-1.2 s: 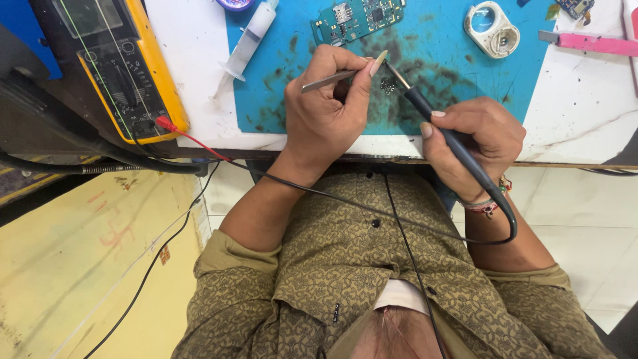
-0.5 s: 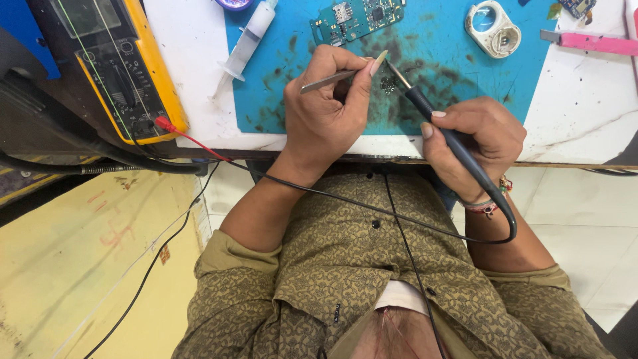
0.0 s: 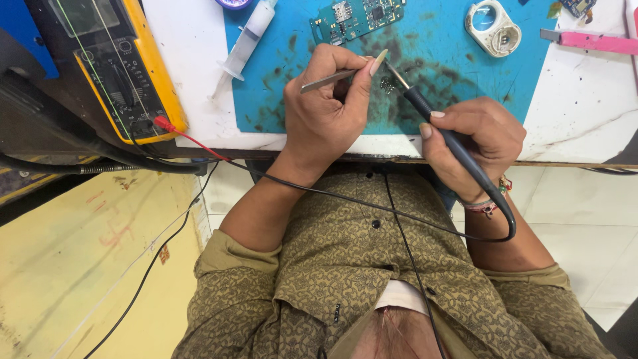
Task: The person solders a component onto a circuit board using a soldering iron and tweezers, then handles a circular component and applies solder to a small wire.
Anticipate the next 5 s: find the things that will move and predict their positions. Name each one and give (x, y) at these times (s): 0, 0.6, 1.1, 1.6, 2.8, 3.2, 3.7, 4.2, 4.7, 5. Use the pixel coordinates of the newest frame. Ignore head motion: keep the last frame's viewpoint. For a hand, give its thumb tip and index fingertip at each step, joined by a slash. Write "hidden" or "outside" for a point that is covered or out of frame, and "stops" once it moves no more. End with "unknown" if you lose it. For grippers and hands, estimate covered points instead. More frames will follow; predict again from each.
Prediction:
dark-handled soldering iron: (442, 128) (441, 129) (440, 129) (441, 129) (442, 129) (446, 129) (443, 126) (462, 122) (449, 125) (443, 128)
left hand: (371, 62)/(360, 67) (371, 62)/(360, 66) (371, 62)/(360, 66) (371, 62)/(360, 67) (369, 64)/(356, 68) (368, 66)/(355, 71) (371, 66)/(358, 70) (376, 66)/(363, 66) (374, 62)/(368, 54) (376, 64)/(369, 57)
right hand: (428, 124)/(440, 118) (428, 125)/(441, 119) (426, 125)/(439, 119) (427, 126)/(438, 119) (430, 124)/(442, 120) (432, 123)/(444, 121) (431, 122)/(445, 118) (448, 117)/(455, 101) (434, 115)/(445, 109) (425, 120)/(440, 112)

